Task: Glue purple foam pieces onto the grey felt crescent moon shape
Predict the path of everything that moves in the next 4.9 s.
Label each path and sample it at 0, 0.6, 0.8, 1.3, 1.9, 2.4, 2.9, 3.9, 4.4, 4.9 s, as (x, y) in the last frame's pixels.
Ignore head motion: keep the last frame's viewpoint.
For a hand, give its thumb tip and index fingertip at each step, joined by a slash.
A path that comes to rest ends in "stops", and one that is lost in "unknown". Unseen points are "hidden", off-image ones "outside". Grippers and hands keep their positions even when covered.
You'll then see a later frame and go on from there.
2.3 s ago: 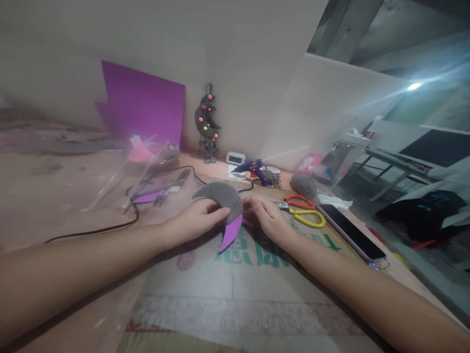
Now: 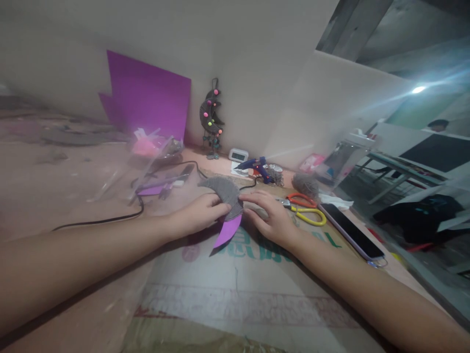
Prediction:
right hand: (247, 211)/(238, 200) (247, 211)/(237, 206) (247, 211)/(237, 208) (248, 211)/(237, 208) (248, 212)/(240, 200) (248, 208)/(242, 191) (249, 205)/(244, 200) (255, 204)/(243, 203) (253, 209)/(239, 203) (252, 209)/(239, 202)

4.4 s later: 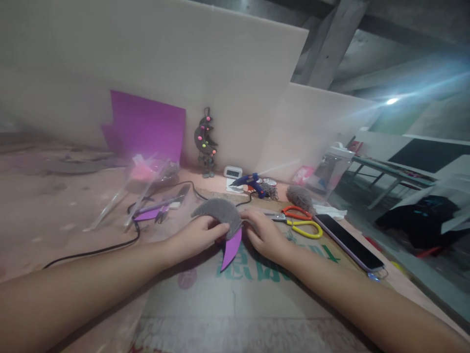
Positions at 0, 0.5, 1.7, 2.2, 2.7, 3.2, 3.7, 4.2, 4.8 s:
purple crescent moon partly wrapped in grey yarn: (231, 215) (231, 214) (232, 212) (229, 210) (220, 211) (215, 204) stops
left hand: (232, 225)/(223, 239) (232, 223)/(225, 237) (232, 222)/(225, 235) (231, 219)/(228, 223) (229, 219)/(223, 233) (224, 208)/(219, 218) (222, 208)/(216, 218) stops
right hand: (248, 226)/(234, 221) (247, 226)/(234, 220) (248, 220)/(238, 219) (236, 234)/(241, 235) (249, 229)/(246, 232) (244, 231)/(244, 224) (255, 214)/(253, 214) (261, 209)/(258, 210) (274, 205)/(269, 202)

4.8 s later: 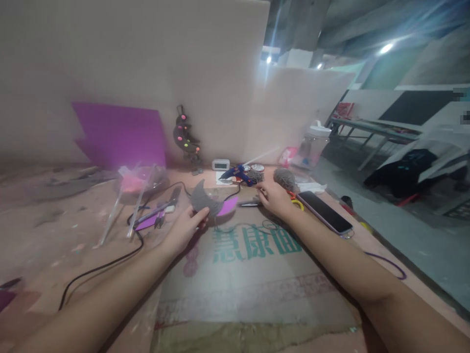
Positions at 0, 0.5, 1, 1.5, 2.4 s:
purple crescent moon partly wrapped in grey yarn: (206, 204) (205, 205) (207, 205) (207, 204) (195, 198)
dark blue hot glue gun: (236, 173) (236, 173) (233, 169) (235, 181) (240, 213)
left hand: (211, 208)/(204, 216) (210, 210)/(207, 215) (209, 209)/(207, 214) (209, 208)/(205, 214) (198, 200)/(195, 207)
right hand: (260, 192)/(255, 190) (258, 191)/(255, 188) (238, 178)/(239, 166) unknown

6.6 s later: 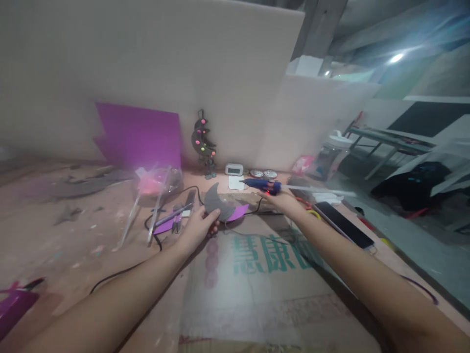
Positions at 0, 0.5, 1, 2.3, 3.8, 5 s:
purple crescent moon partly wrapped in grey yarn: (219, 207) (221, 209) (222, 211) (226, 203) (231, 206) (232, 207)
dark blue hot glue gun: (263, 185) (257, 182) (252, 179) stops
left hand: (222, 210)/(215, 216) (226, 212)/(217, 218) (225, 213)/(216, 220) (234, 204)/(230, 215) (240, 211)/(242, 203) (240, 210)/(239, 201)

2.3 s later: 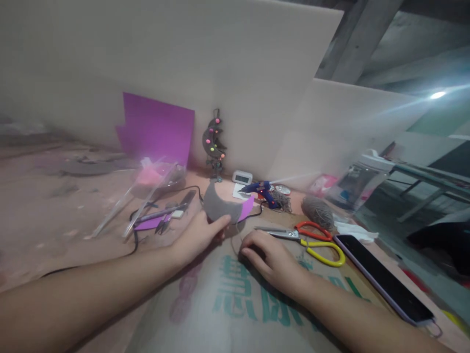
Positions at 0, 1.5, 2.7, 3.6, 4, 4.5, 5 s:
purple crescent moon partly wrapped in grey yarn: (222, 209) (228, 214) (230, 215) (225, 212) (226, 215) (230, 217) (236, 224)
left hand: (232, 212)/(225, 225) (237, 222)/(242, 213) (238, 220)/(240, 210) (233, 216)/(236, 204) (235, 218)/(238, 208) (237, 222)/(237, 206) (237, 226)/(238, 223)
right hand: (244, 248)/(243, 252) (244, 252)/(241, 257) (242, 250)/(239, 255) (244, 256)/(245, 260) (244, 250)/(249, 249) (260, 239)/(252, 230) (260, 233)/(260, 236)

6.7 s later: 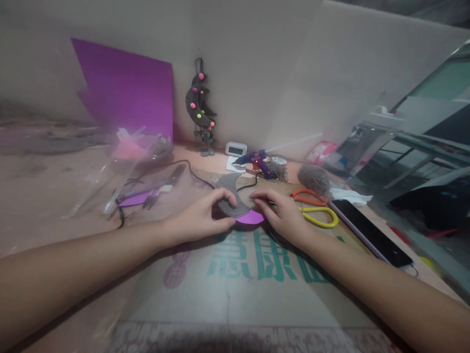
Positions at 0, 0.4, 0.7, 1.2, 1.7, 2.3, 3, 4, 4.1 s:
left hand: (234, 220)/(235, 207) (232, 219)/(234, 205) (230, 218)/(234, 206) (227, 214)/(231, 203) (228, 196)/(231, 176) (227, 195)/(227, 189) (227, 193)/(220, 185) stops
right hand: (257, 202)/(250, 199) (257, 200)/(250, 207) (250, 209)/(253, 217) (254, 205)/(253, 214) (250, 211)/(249, 217) (260, 200)/(258, 191) (252, 222)/(237, 211) (256, 207)/(258, 202) (257, 201)/(258, 199)

